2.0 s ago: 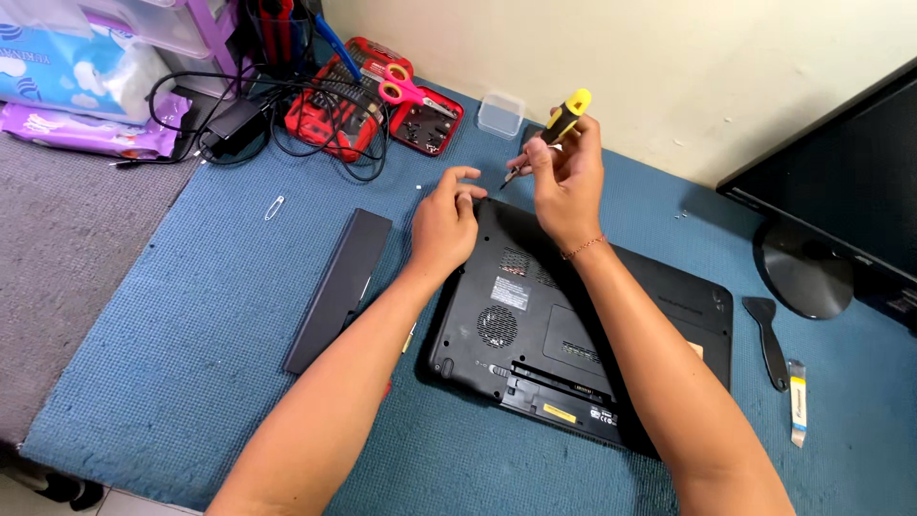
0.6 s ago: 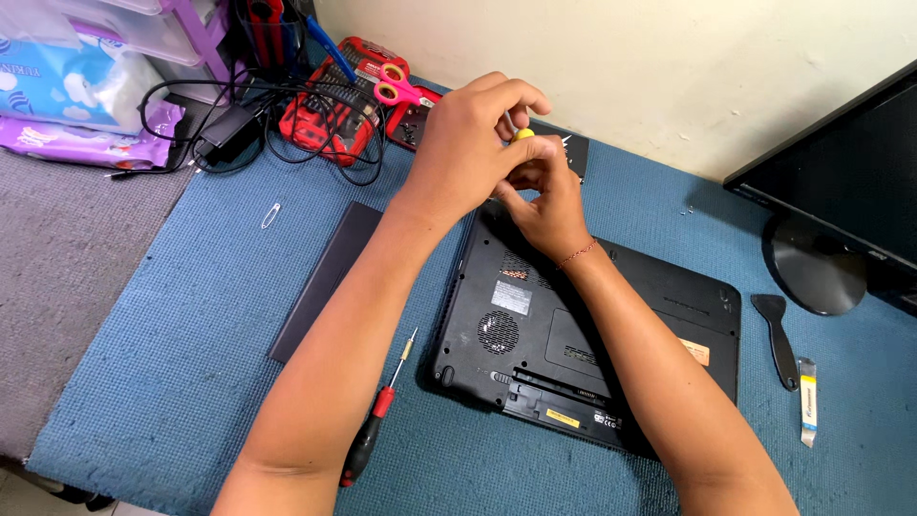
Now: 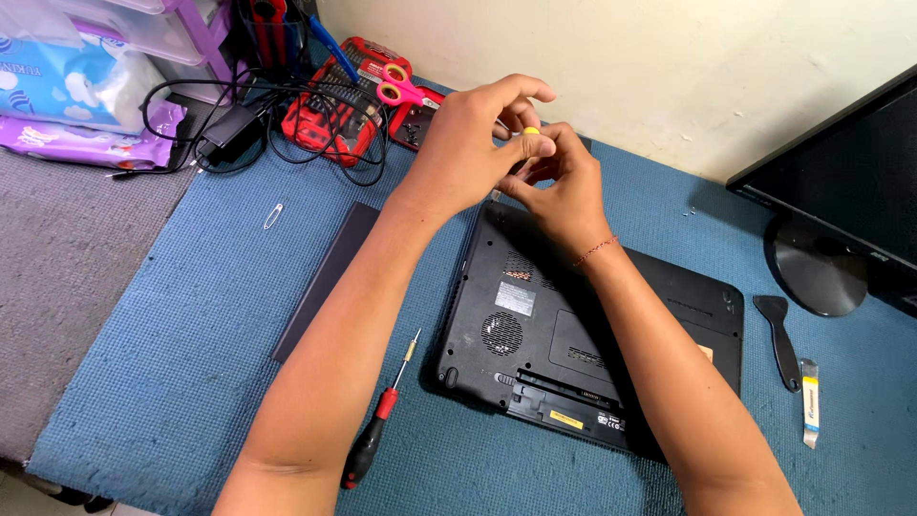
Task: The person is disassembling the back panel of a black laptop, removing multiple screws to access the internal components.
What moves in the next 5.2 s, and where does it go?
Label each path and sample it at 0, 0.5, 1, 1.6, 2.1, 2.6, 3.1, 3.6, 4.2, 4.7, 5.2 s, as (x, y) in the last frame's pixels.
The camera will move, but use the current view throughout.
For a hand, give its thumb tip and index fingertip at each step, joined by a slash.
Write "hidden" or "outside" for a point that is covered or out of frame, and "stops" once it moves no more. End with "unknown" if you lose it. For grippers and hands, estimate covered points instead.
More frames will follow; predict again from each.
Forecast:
yellow and black screwdriver: (526, 146) (525, 148) (524, 147) (521, 161) (520, 156) (525, 158) (525, 160) (534, 153) (524, 161) (574, 120) (671, 250)
left hand: (553, 143)/(554, 104) (553, 149)/(557, 85) (546, 145)/(562, 100) (535, 143)/(559, 112) (530, 131)/(561, 95) (550, 150)/(563, 82) (550, 149)/(555, 95) (549, 154)/(559, 128) (540, 151)/(559, 108) (530, 131)/(546, 106) (598, 258)/(596, 255)
right hand: (497, 176)/(529, 155) (498, 176)/(523, 155) (502, 177)/(524, 162) (495, 168)/(505, 129) (491, 174)/(501, 130) (494, 178)/(505, 127) (477, 182)/(506, 157) (498, 176)/(520, 163) (481, 184)/(510, 161) (565, 126)/(579, 86) (666, 257)/(699, 223)

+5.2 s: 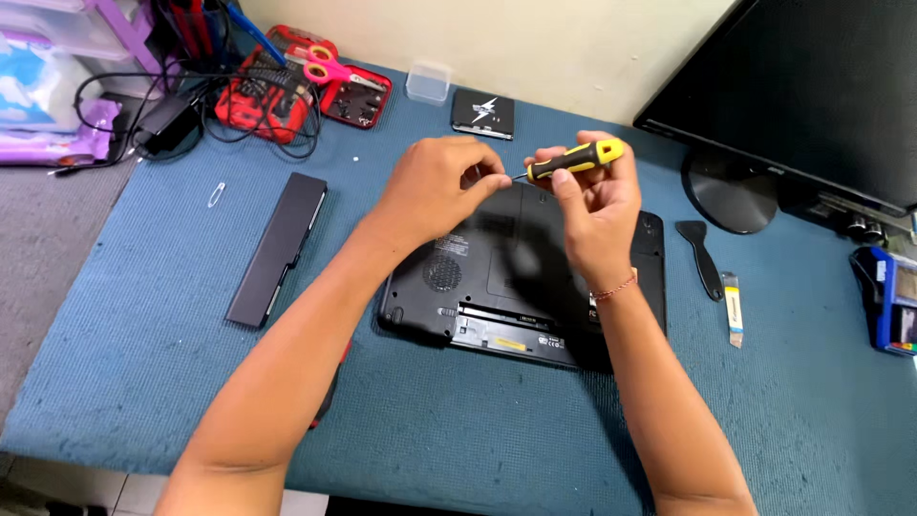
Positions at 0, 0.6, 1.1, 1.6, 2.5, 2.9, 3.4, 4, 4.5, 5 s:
yellow and black screwdriver: (563, 163) (521, 194) (514, 204) (517, 206) (540, 185) (561, 188) (510, 186) (418, 179) (400, 183) (388, 167)
tiny black screw: hidden (443, 222) (437, 231) (435, 225) (463, 234) (489, 232) (438, 219) hidden hidden hidden
left hand: (502, 179)/(500, 177) (435, 242)/(430, 231) (440, 239)/(431, 224) (436, 232)/(426, 215) (446, 236)/(435, 208) (390, 200)/(404, 187) (377, 208)/(387, 190) (374, 205)/(382, 186) (379, 201)/(386, 184) (420, 162)/(396, 163)
right hand: (559, 171)/(583, 136) (525, 198)/(543, 170) (515, 210)/(534, 178) (512, 210)/(539, 186) (533, 188)/(540, 177) (547, 196)/(559, 181) (494, 193)/(516, 171) (403, 190)/(412, 170) (388, 196)/(396, 171) (391, 214)/(400, 211)

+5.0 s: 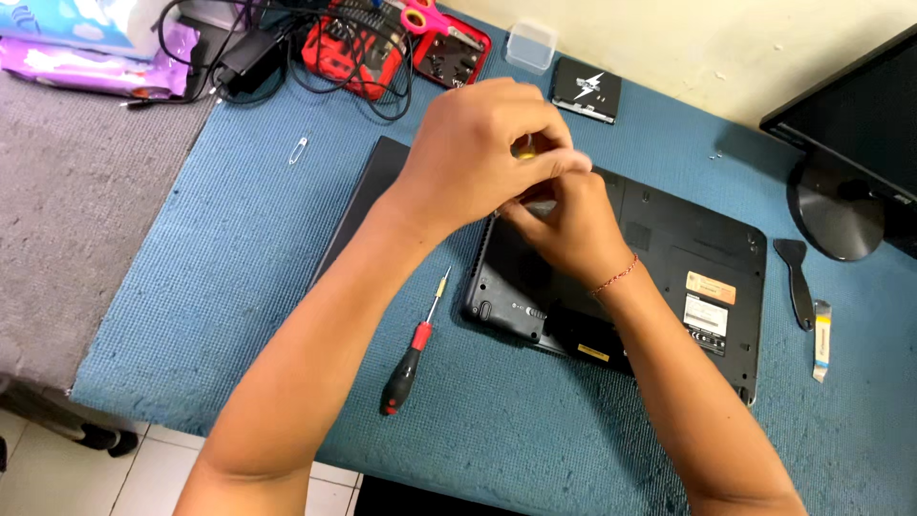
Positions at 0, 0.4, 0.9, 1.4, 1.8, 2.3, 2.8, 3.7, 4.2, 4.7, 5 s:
yellow and black screwdriver: (524, 155) (535, 185) (551, 157) (536, 152) (558, 173) (548, 158) (550, 174) (538, 186) (538, 191) (534, 164) (533, 163)
left hand: (586, 162)/(554, 158) (565, 169)/(571, 164) (553, 163)/(576, 160) (554, 162)/(547, 144) (587, 212)/(561, 169) (554, 173)/(591, 126) (534, 170)/(606, 151) (582, 181)/(581, 150) (571, 185)/(579, 173) (559, 187)/(578, 130) (552, 179)/(569, 134)
right hand: (503, 203)/(513, 200) (504, 199)/(517, 179) (512, 184)/(529, 150) (513, 177)/(544, 153) (532, 185)/(538, 175) (509, 196)/(531, 166) (525, 201)/(526, 172) (491, 210)/(519, 161) (483, 198)/(525, 177) (496, 199)/(530, 192) (505, 202)/(518, 183)

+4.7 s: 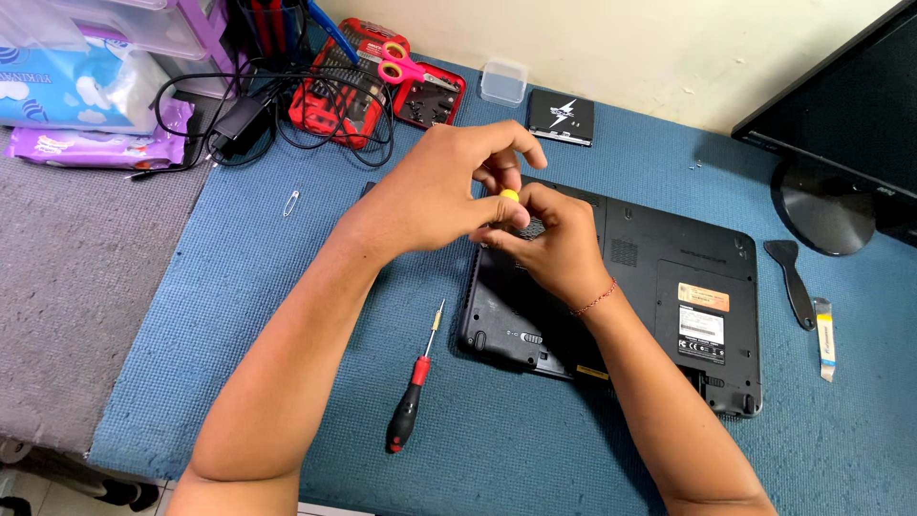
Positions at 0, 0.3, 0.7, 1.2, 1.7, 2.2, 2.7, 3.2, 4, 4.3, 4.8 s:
yellow and black screwdriver: (506, 202) (504, 202) (509, 185) (664, 154) (674, 171) (742, 212) stops
black laptop battery: (367, 191) (367, 191) (367, 191) (367, 191) (414, 241) outside (811, 499) (766, 457) (779, 486) (741, 492) (736, 478)
left hand: (530, 222)/(542, 168) (523, 215)/(534, 172) (524, 179)/(523, 149) (439, 224)/(418, 154) (390, 240)/(372, 197) (671, 317)/(691, 243) (598, 327)/(567, 304) (577, 340)/(556, 318) (584, 404)/(576, 344) (573, 407)/(569, 361) (576, 410)/(561, 361)
right hand: (478, 234)/(509, 225) (485, 236)/(496, 218) (553, 183)/(561, 151) (678, 172)/(678, 182) (670, 198)/(690, 176) (626, 374)/(634, 298) (660, 413)/(687, 377) (654, 407)/(676, 378) (683, 432)/(698, 401) (679, 435)/(686, 401) (678, 441)/(680, 407)

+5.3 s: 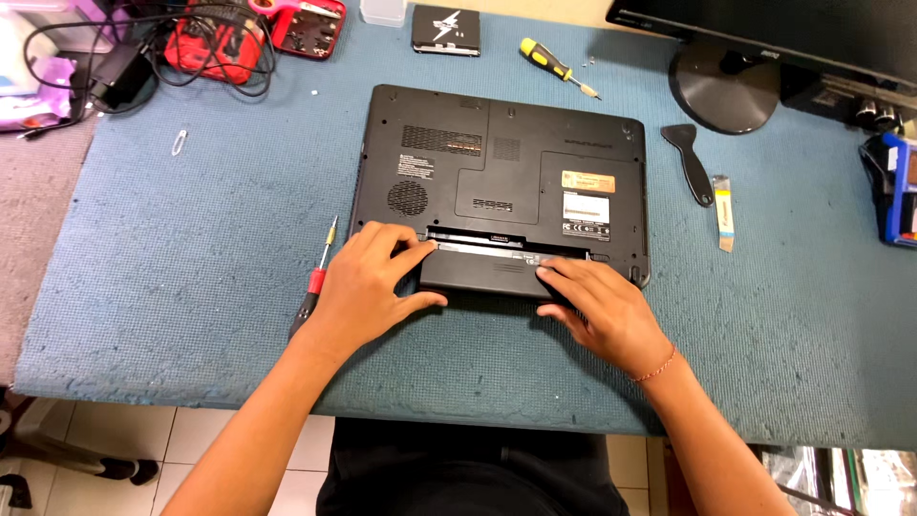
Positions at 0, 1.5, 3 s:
black laptop battery: (499, 274) (511, 260) (516, 239)
black laptop: (500, 189) (500, 189) (514, 145)
left hand: (446, 293)/(431, 247) (456, 274)/(441, 218) (371, 135)/(336, 66)
right hand: (538, 306)/(538, 273) (564, 284)/(589, 242) (661, 197)/(709, 146)

